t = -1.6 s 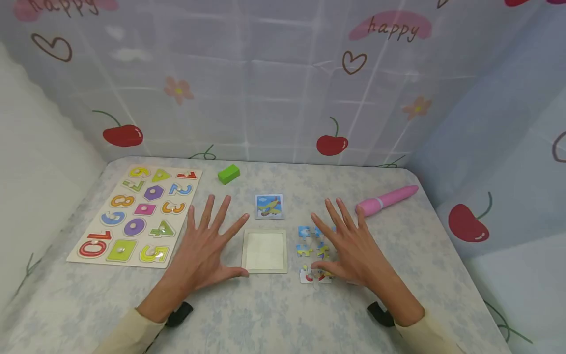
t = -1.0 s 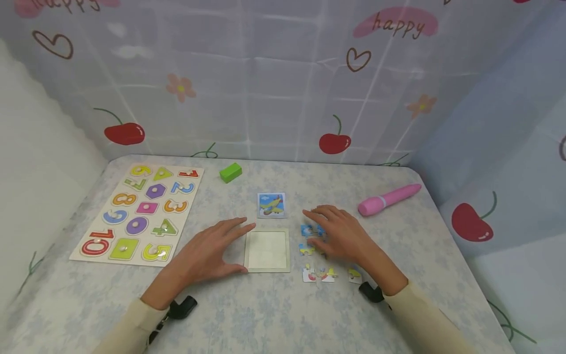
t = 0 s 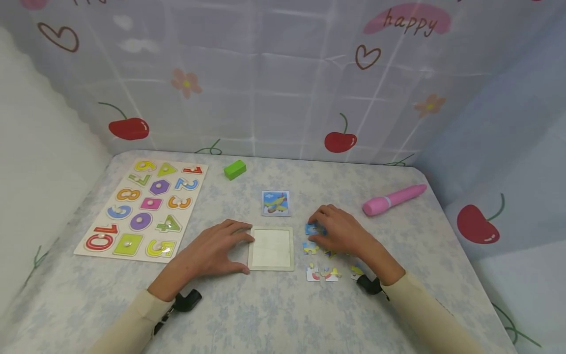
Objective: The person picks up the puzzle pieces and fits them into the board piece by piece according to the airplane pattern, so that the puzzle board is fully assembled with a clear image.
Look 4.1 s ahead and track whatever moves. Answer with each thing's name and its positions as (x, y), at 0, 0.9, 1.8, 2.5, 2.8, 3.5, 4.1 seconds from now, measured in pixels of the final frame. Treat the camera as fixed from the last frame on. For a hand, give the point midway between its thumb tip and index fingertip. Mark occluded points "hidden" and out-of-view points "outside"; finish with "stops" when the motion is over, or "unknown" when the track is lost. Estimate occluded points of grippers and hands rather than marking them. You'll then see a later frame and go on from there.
blue puzzle piece with cloud: (311, 230) (282, 233) (261, 236) stops
right hand: (312, 233) (282, 236) (262, 238) (261, 240) (267, 238) (306, 228) (325, 232)

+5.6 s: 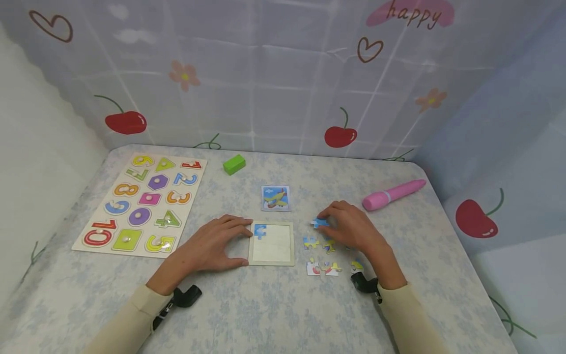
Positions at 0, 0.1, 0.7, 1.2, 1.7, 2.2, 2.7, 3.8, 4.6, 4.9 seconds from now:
blue sky puzzle piece: (320, 223) (317, 223) (299, 220) (281, 225) (274, 229) stops
right hand: (321, 225) (319, 225) (301, 224) (283, 227) (276, 231) (273, 233) (273, 233) (311, 224) (338, 222) (346, 224)

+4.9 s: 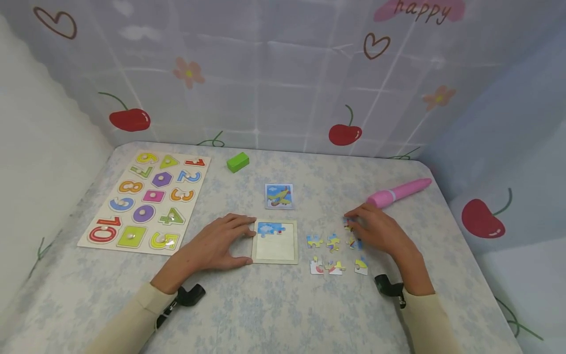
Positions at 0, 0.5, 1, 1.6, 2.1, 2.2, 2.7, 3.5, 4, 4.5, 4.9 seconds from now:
puzzle piece with red airplane tail: (350, 224) (350, 225) (349, 225) (330, 224) (316, 221) (311, 221) (296, 224) (288, 229) stops
right hand: (350, 223) (352, 228) (351, 227) (332, 227) (317, 225) (313, 225) (298, 228) (289, 233) (289, 235) (300, 231) (311, 230)

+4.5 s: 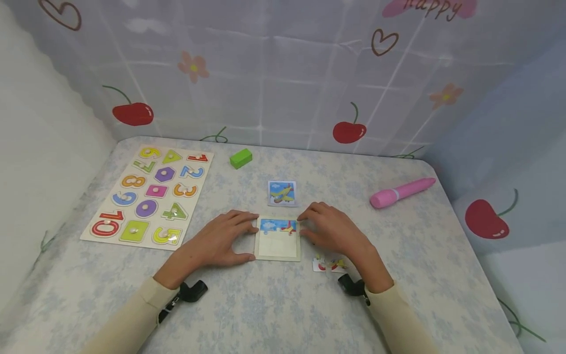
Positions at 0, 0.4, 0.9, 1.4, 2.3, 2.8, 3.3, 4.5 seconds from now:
blue and yellow puzzle piece: (317, 239) (317, 239) (317, 239) (317, 239) (313, 234) (300, 228) (286, 226) (267, 236)
right hand: (303, 229) (314, 228) (318, 236) (319, 242) (314, 237) (304, 231) (288, 228) (268, 239)

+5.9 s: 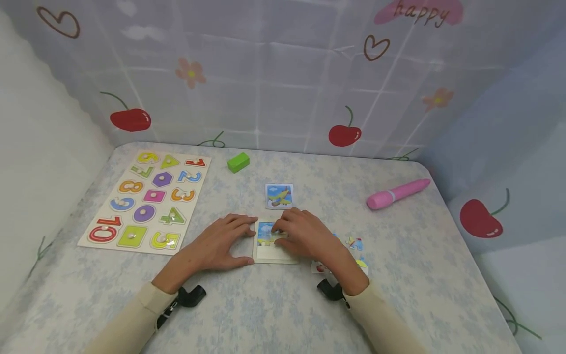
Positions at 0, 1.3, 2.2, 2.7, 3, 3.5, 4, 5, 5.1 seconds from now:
puzzle piece with yellow airplane body: hidden (333, 242) (334, 242) (330, 241) (323, 239) (309, 233) (295, 229) (278, 239) (276, 239)
right hand: (278, 239) (330, 242) (334, 246) (329, 246) (322, 245) (309, 238) (295, 233) (279, 243) (277, 243)

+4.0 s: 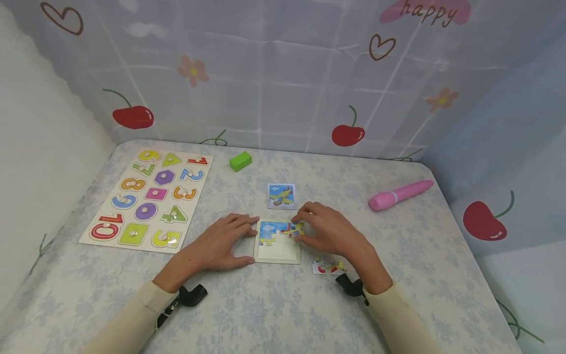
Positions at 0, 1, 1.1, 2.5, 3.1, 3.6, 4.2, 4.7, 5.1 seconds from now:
puzzle piece with yellow airplane body: (297, 229) (280, 239) stops
right hand: (297, 233) (281, 243) (279, 243) (291, 240) (321, 238) (344, 242) (359, 245) stops

